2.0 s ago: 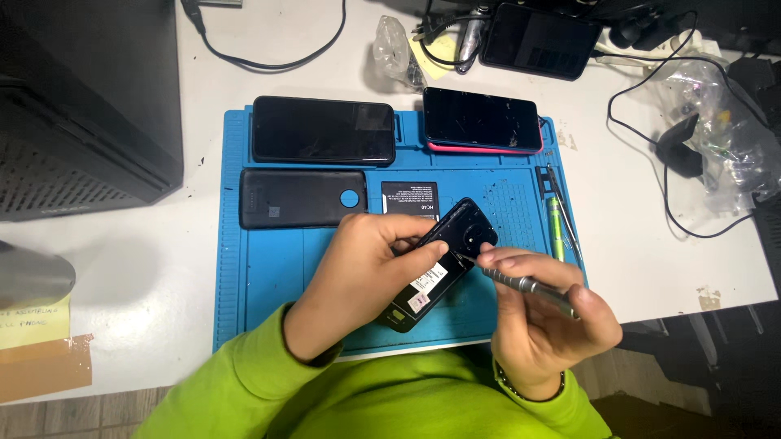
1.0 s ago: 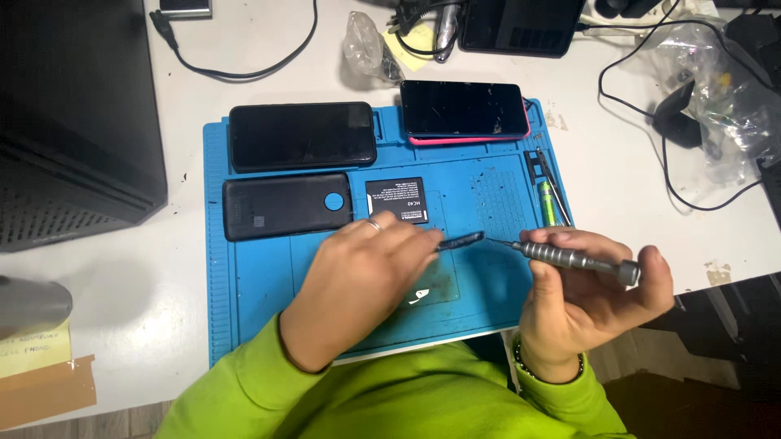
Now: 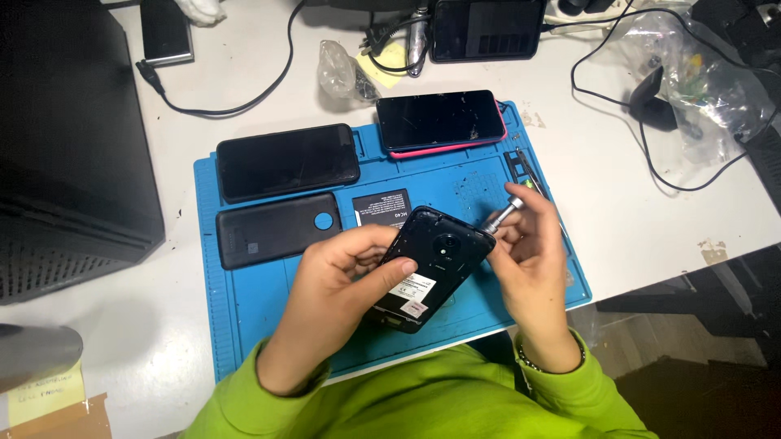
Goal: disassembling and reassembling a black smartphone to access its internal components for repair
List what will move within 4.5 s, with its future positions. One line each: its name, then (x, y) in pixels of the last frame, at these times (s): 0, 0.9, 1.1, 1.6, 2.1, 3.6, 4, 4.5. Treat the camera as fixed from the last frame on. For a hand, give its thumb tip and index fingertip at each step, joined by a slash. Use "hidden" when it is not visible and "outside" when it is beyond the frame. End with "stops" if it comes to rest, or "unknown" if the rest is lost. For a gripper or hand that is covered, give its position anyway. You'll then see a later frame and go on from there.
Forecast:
black smartphone body with white labels: (427, 268) (412, 265) (378, 224) (391, 249) (391, 253) (421, 293) stops
thin metal pry pick: hidden hidden (560, 279) (560, 279) (558, 279) (464, 287) (443, 294) (447, 287)
small black motherboard cover: (449, 241) (428, 227) (373, 187) (389, 216) (396, 229) hidden hidden hidden
left hand: (414, 266)/(420, 246) (399, 260)/(399, 234) (362, 224)/(362, 189) (396, 248)/(384, 209) (390, 257)/(388, 227) (408, 303)/(431, 272) (415, 301)/(427, 267) (417, 307)/(430, 270)
right hand: (483, 236)/(511, 186) (489, 231)/(494, 193) (571, 230)/(571, 216) (554, 288)/(559, 278) (555, 286)/(570, 277) (483, 280)/(488, 277) (459, 312)/(463, 301) (467, 284)/(467, 289)

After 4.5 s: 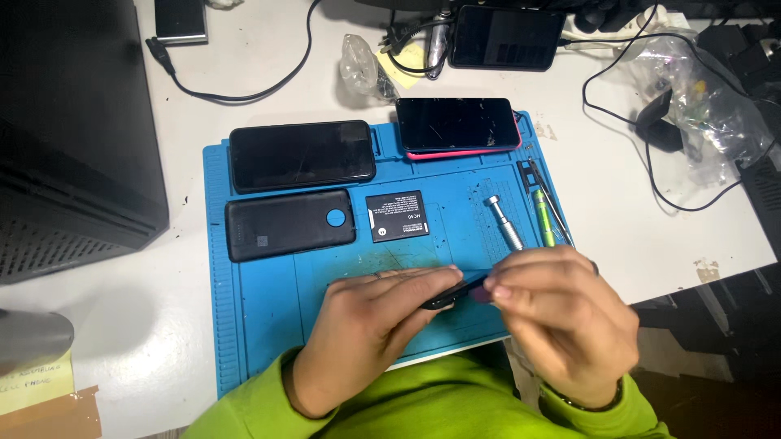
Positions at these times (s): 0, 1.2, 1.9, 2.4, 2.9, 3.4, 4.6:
black smartphone body with white labels: (449, 294) (438, 295) (433, 294) (430, 295) (434, 299) (438, 290) (446, 286)
thin metal pry pick: (481, 293) (461, 300) (435, 293) (429, 289) (429, 291) (538, 261) (514, 266)
left hand: (442, 311)/(456, 274) (444, 311)/(450, 273) (447, 309)/(447, 276) (446, 306)/(434, 288) (443, 306)/(430, 296) (448, 306)/(455, 274) (451, 298)/(462, 275)
right hand: (496, 291)/(501, 296) (476, 297)/(476, 291) (452, 296)/(445, 279) (440, 280)/(432, 272) (438, 278)/(422, 273) (548, 259)/(553, 259) (519, 270)/(520, 258)

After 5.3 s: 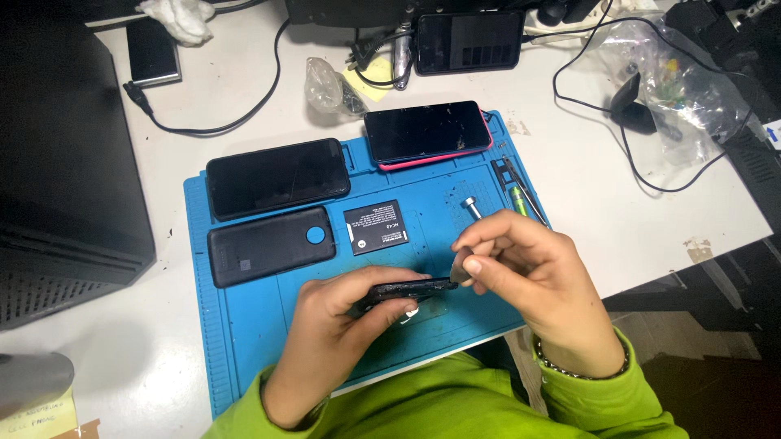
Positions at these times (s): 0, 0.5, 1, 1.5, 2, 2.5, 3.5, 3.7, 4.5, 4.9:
black smartphone body with white labels: (406, 291) (394, 285) (394, 287) (394, 285) (402, 299) (400, 290) (407, 293) (409, 292) (395, 300) (401, 311)
thin metal pry pick: (461, 266) (465, 256) (461, 275) (455, 282) (464, 288) (464, 283) (452, 270) (453, 268) (453, 288) (461, 313)
small black motherboard cover: hidden hidden hidden hidden hidden hidden hidden hidden (420, 276) (432, 296)
left hand: (413, 304)/(421, 279) (399, 292)/(398, 267) (394, 297)/(390, 266) (399, 300)/(400, 272) (404, 311)/(407, 286) (406, 303)/(409, 277) (410, 301)/(417, 279) (411, 304)/(415, 277) (395, 292)/(405, 226) (431, 353)/(413, 267)
right hand: (465, 261)/(460, 251) (474, 262)/(482, 250) (464, 280)/(463, 278) (459, 288)/(462, 286) (475, 281)/(471, 289) (462, 286)/(465, 284) (460, 263)/(459, 281) (462, 260)/(463, 276) (454, 282)/(458, 298) (462, 306)/(469, 327)

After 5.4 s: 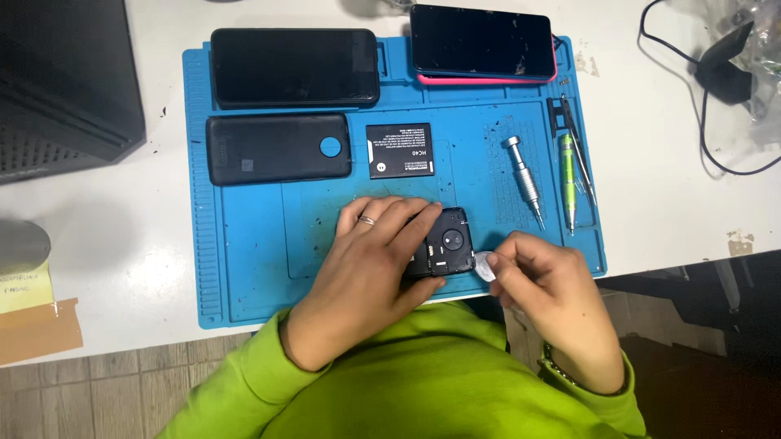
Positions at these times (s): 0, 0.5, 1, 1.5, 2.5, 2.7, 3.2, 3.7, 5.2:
silver precision screwdriver: (525, 180) (525, 180) (525, 180) (525, 180) (460, 165) (465, 167) (457, 170) (461, 185) (446, 212)
thin metal pry pick: (484, 265) (528, 231) (603, 228) (597, 230) (586, 233) stops
left hand: (443, 282)/(439, 209) (442, 279)/(439, 209) (439, 281)/(432, 212) (440, 281)/(431, 213) (443, 279)/(420, 211) stops
right hand: (489, 258)/(502, 283) (533, 243)/(525, 238) (614, 225)/(609, 217) (526, 209)/(542, 190) (458, 191)/(498, 130) (457, 191)/(508, 127) (447, 195)/(490, 138) (455, 207)/(496, 152) (445, 235)/(468, 191)

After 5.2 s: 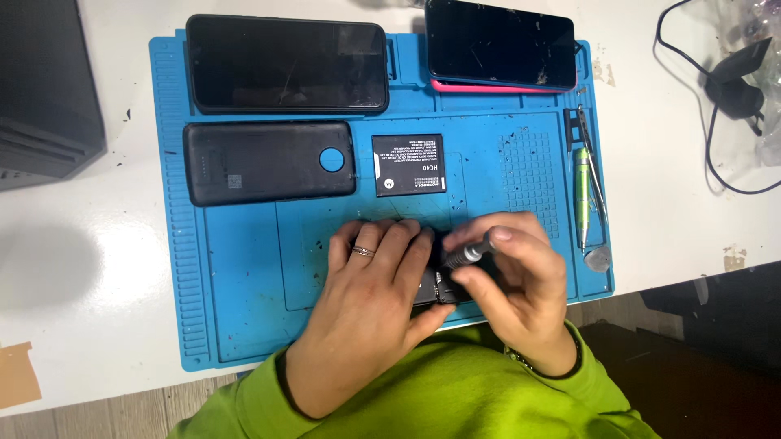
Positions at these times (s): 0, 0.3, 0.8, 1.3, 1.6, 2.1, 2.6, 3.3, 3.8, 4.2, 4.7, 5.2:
silver precision screwdriver: (469, 252) (470, 253) (471, 240) (468, 244) (472, 237) (465, 250) (465, 249) (464, 256) (488, 240) (551, 234) (582, 231) (592, 229)
small black motherboard cover: (451, 279) (451, 280) (456, 277) (455, 277) (455, 276) (452, 279) (452, 280) (451, 281) (461, 271) (464, 268) (470, 269) (510, 195)
left hand: (457, 306)/(424, 238) (458, 308)/(424, 239) (455, 308)/(426, 237) (455, 309)/(426, 236) (454, 310)/(425, 237) (453, 310)/(422, 242) (455, 311)/(423, 238) (455, 311)/(423, 240) (460, 310)/(423, 237) (466, 311)/(427, 238) (469, 316)/(441, 231) (493, 207)/(479, 214)
right hand: (463, 274)/(497, 234) (464, 280)/(506, 233) (466, 260)/(501, 212) (462, 261)/(501, 216) (467, 259)/(504, 206) (462, 272)/(497, 226) (455, 273)/(497, 227) (456, 282)/(498, 234) (479, 263)/(530, 215) (539, 249)/(622, 210) (569, 241)/(655, 206) (524, 228)/(547, 182)

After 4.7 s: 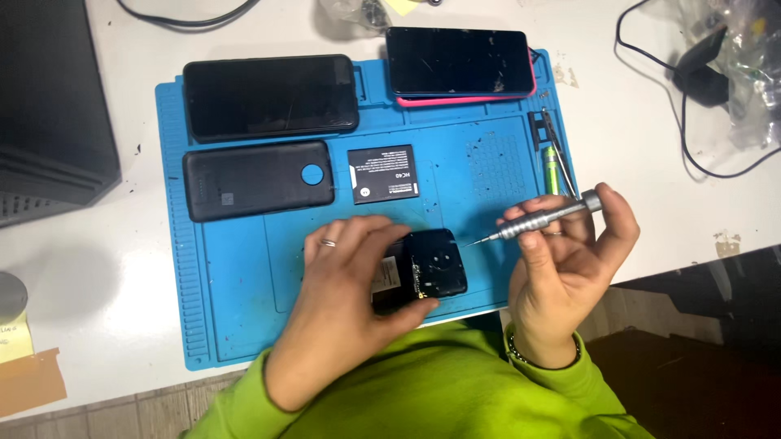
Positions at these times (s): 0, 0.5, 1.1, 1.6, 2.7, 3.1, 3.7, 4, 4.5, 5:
silver precision screwdriver: (537, 219) (537, 214) (507, 183) (505, 176) (517, 193) (511, 178) (483, 183) (479, 184) (489, 183) (484, 171)
small black motherboard cover: (437, 262) (462, 190) (459, 173) (460, 171) (454, 178) stops
left hand: (438, 306)/(408, 229) (443, 200)/(441, 211) (415, 176)/(425, 131) (437, 216)/(449, 139) (438, 217)/(435, 148) stops
right hand: (528, 231)/(602, 191) (481, 220)/(497, 177) (480, 177)/(487, 180) (478, 174)/(489, 184) (502, 201)/(542, 175) (495, 197)/(560, 146) (471, 203)/(521, 151) (469, 203)/(515, 153) (477, 200)/(531, 154) (474, 186)/(532, 145)

